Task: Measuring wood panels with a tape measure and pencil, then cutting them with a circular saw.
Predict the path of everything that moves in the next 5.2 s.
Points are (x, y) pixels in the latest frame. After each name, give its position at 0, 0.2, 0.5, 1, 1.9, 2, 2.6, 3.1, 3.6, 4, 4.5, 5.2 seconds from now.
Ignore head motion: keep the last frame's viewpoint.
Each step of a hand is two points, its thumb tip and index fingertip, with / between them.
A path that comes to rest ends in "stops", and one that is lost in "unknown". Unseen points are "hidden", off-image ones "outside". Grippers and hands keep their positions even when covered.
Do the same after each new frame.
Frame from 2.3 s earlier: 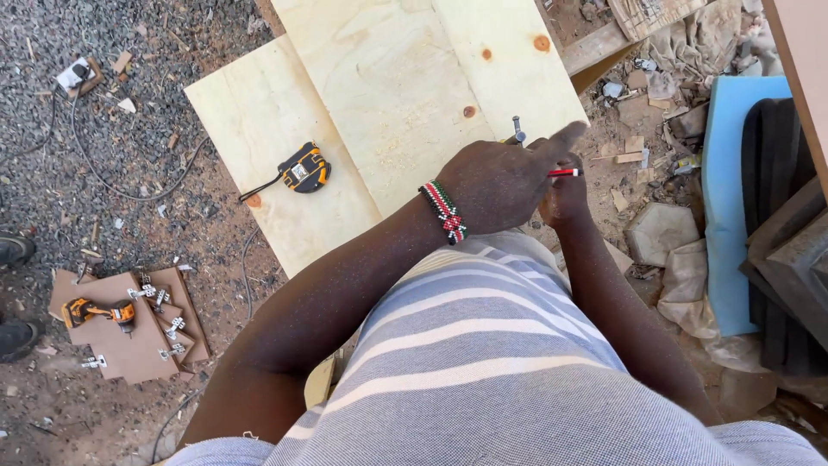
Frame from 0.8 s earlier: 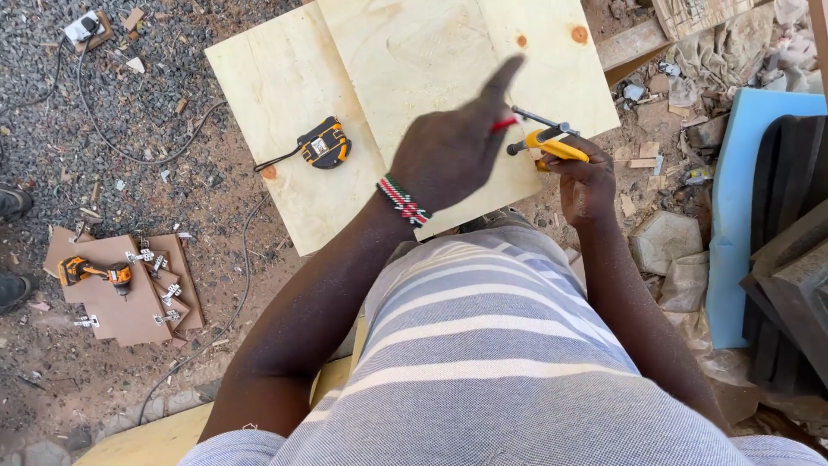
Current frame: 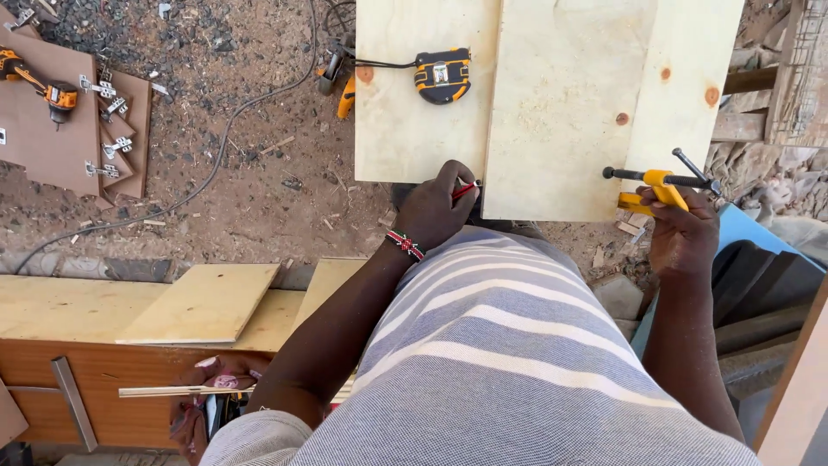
yellow C-clamp: (660, 190) (659, 189) (684, 196) (670, 203) (656, 198) (652, 200) (655, 199) stops
red pencil: (464, 189) (510, 173) (676, 190) (711, 167) (596, 126) (507, 84) (489, 132) (492, 127) (492, 128) (495, 128) (487, 134) (482, 195)
long narrow plywood panel: (565, 91) (574, 75) (574, 75) (574, 75) (574, 75) (574, 75) (560, 86) stops
left hand: (473, 192)/(465, 181) (520, 176)/(515, 166) (688, 195)/(651, 185) (734, 180)/(667, 154) (587, 128)/(611, 103) (510, 85)/(515, 69) (479, 160)/(488, 95) (480, 169)/(493, 95) (479, 168)/(493, 88) (476, 166)/(503, 96) (483, 153)/(489, 105) (507, 205)/(473, 217)
right hand: (656, 209)/(656, 191) (655, 200)/(657, 189) (651, 203)/(654, 188) (646, 199)/(651, 195) (644, 212)/(653, 185) (631, 221)/(669, 217) (600, 175)/(595, 204) (591, 176)/(589, 212) (594, 179)/(591, 194) (595, 185)/(593, 191) (752, 200)/(684, 232) (710, 170)/(669, 197)

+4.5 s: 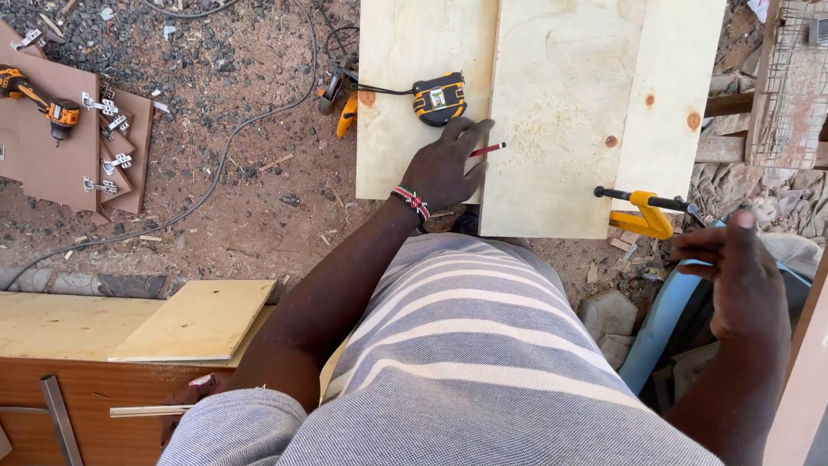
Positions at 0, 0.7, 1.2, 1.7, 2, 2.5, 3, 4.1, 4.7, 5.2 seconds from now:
yellow C-clamp: (648, 215) (652, 207) (652, 211) (644, 215) (645, 217) (643, 217) (638, 232) (596, 245) (612, 245) (570, 235)
red pencil: (488, 149) (482, 208) (474, 196) (469, 195) (462, 192) (463, 198) (463, 193) (492, 196) (496, 185) (505, 190)
long narrow plywood panel: (561, 104) (563, 105) (565, 109) (565, 108) (570, 107) (567, 105) (568, 105) (580, 97) (577, 93) (582, 98)
left hand: (484, 167)/(490, 122) (507, 217)/(473, 229) (496, 205)/(465, 221) (491, 202)/(470, 220) (493, 205)/(480, 209) (488, 208)/(476, 223) (476, 196)/(461, 223) (488, 229)/(502, 158) (495, 204)/(507, 131) (506, 204)/(512, 132)
right hand: (743, 212)/(679, 244) (701, 184)/(663, 210) (682, 209)/(656, 181) (627, 232)/(632, 205) (614, 218)/(621, 211) (613, 226)/(615, 223) (612, 248)/(614, 245) (572, 236)/(572, 252) (598, 238)/(591, 250) (559, 242)/(553, 238)

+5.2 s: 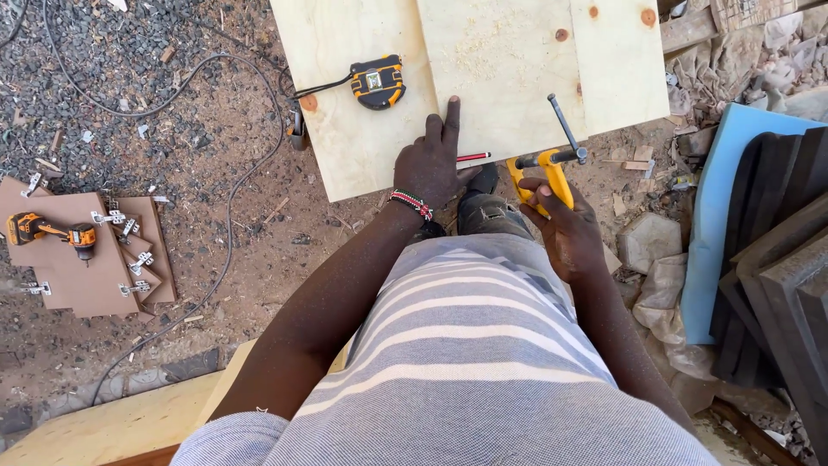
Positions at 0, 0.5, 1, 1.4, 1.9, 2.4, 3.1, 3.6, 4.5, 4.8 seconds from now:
yellow C-clamp: (554, 176) (559, 163) (559, 175) (558, 174) (548, 186) (558, 175) (545, 148) (552, 160) (551, 155) (554, 148)
red pencil: (472, 157) (474, 154) (568, 183) (619, 127) (613, 154) (602, 134) (607, 45) (590, 100) (439, 145) (456, 145)
long narrow plywood panel: (498, 39) (494, 26) (508, 6) (508, 6) (508, 6) (508, 6) (508, 6) (508, 6) (508, 6) (497, 20)
left hand: (481, 170)/(456, 99) (493, 175)/(455, 97) (547, 174)/(546, 154) (587, 126)/(563, 128) (587, 168)/(581, 175) (569, 136)/(558, 127) (552, 71)/outside (552, 136)/(559, 47) (455, 179)/(421, 119) (462, 173)/(434, 122)
right hand: (537, 187)/(532, 186) (545, 173)/(536, 170) (541, 186)/(541, 173) (547, 190)/(536, 178) (545, 178)/(538, 170) (540, 176)/(537, 168) (532, 155)/(526, 146) (531, 163)/(534, 166) (535, 180)/(531, 160) (550, 162)/(539, 149)

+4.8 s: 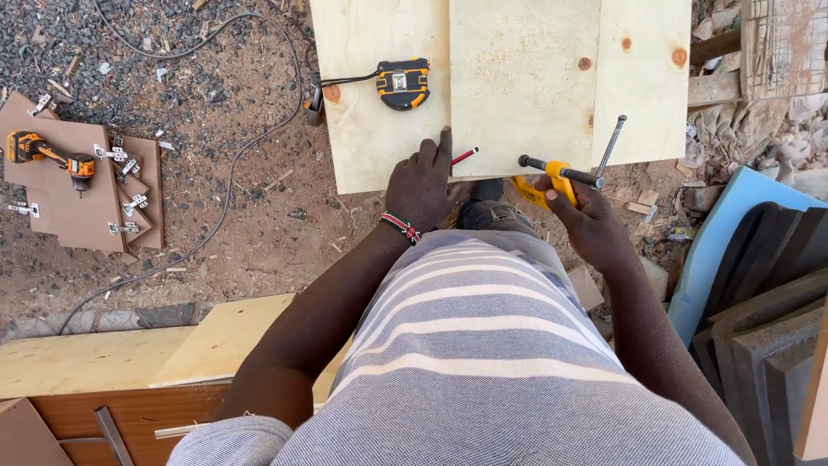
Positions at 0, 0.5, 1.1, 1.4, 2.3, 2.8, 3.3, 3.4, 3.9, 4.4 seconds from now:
yellow C-clamp: (558, 180) (551, 164) (555, 159) (578, 143) (568, 112) (572, 96) (576, 85) (570, 88) (574, 85) (602, 87)
red pencil: (464, 155) (469, 158) (474, 161) (494, 162) (479, 128) (477, 117) (489, 111) (481, 112) (490, 109) (495, 107)
long narrow plywood panel: (524, 49) (525, 36) (520, 22) (534, 11) outside outside outside outside outside outside
left hand: (465, 184)/(448, 129) (483, 198)/(459, 118) (465, 185)/(472, 128) (478, 174)/(488, 120) (474, 160)/(477, 93) (478, 150)/(475, 81) (486, 143)/(485, 73) (478, 145)/(477, 74) (489, 141)/(489, 74) (502, 135)/(494, 73)
right hand: (551, 193)/(543, 177) (545, 157)/(538, 168) (551, 150)/(542, 161) (575, 135)/(564, 144) (565, 107)/(556, 110) (568, 89)/(557, 95) (572, 78)/(561, 86) (568, 80)/(556, 88) (573, 79)/(564, 89) (594, 149)/(587, 86)

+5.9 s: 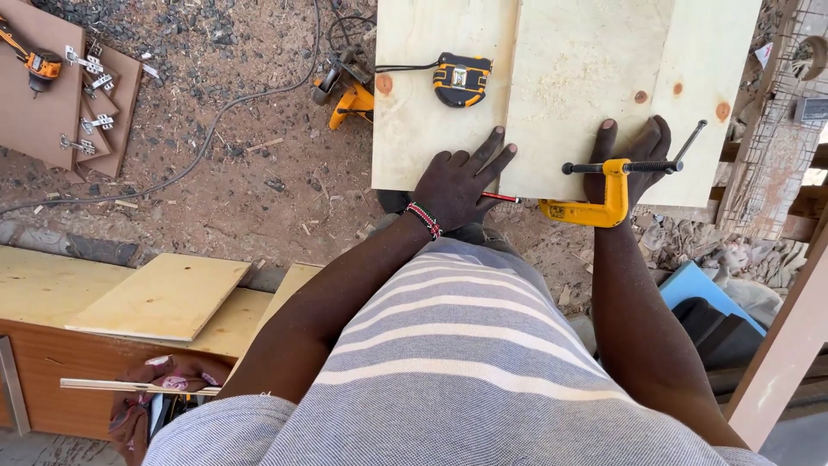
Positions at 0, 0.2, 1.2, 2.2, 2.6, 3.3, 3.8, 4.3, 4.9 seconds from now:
yellow C-clamp: (612, 190) (612, 190) (614, 190) (595, 191) stops
right hand: (607, 120)/(643, 120) (607, 122)/(642, 122) (724, 167)/(652, 150) (624, 171)/(604, 158) (626, 159)/(623, 105) (608, 204)/(588, 182) (649, 156)/(654, 119) (657, 182)/(664, 185) (609, 235)/(609, 230)

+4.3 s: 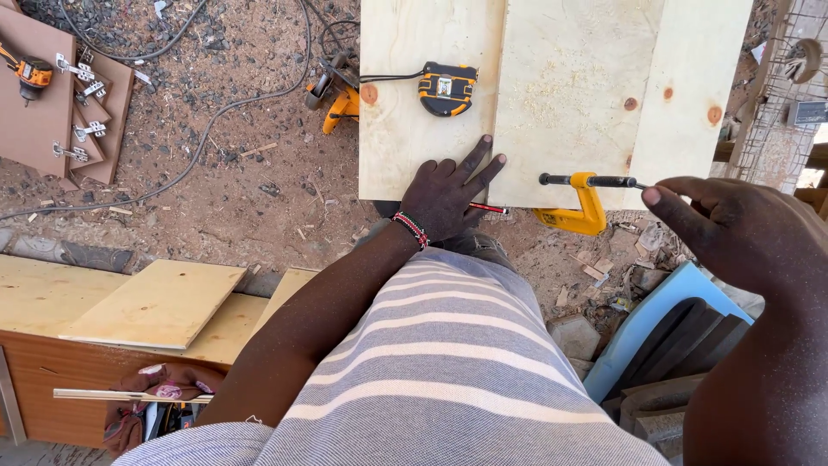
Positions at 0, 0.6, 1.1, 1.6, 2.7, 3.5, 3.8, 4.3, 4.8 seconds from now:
yellow C-clamp: (587, 202) (586, 202) (583, 206) (580, 208) (567, 210) stops
long narrow plywood panel: (578, 70) (578, 70) (578, 70) (578, 70) (578, 70) (593, 49) (592, 47) (583, 66) (583, 66)
left hand: (485, 209)/(504, 157) (487, 205)/(505, 156) (485, 206)/(505, 156) (485, 207)/(505, 156) (490, 204)/(507, 154) (495, 206)/(504, 157) (493, 210)/(505, 160) (478, 209)/(482, 157) (470, 213)/(476, 164)
right hand: (647, 191)/(656, 193) (598, 247)/(600, 239) (587, 171)/(579, 135) (618, 224)/(616, 150) (583, 167)/(580, 154) outside (680, 11)/(706, 19) (604, 242)/(566, 188) (562, 233)/(596, 212)

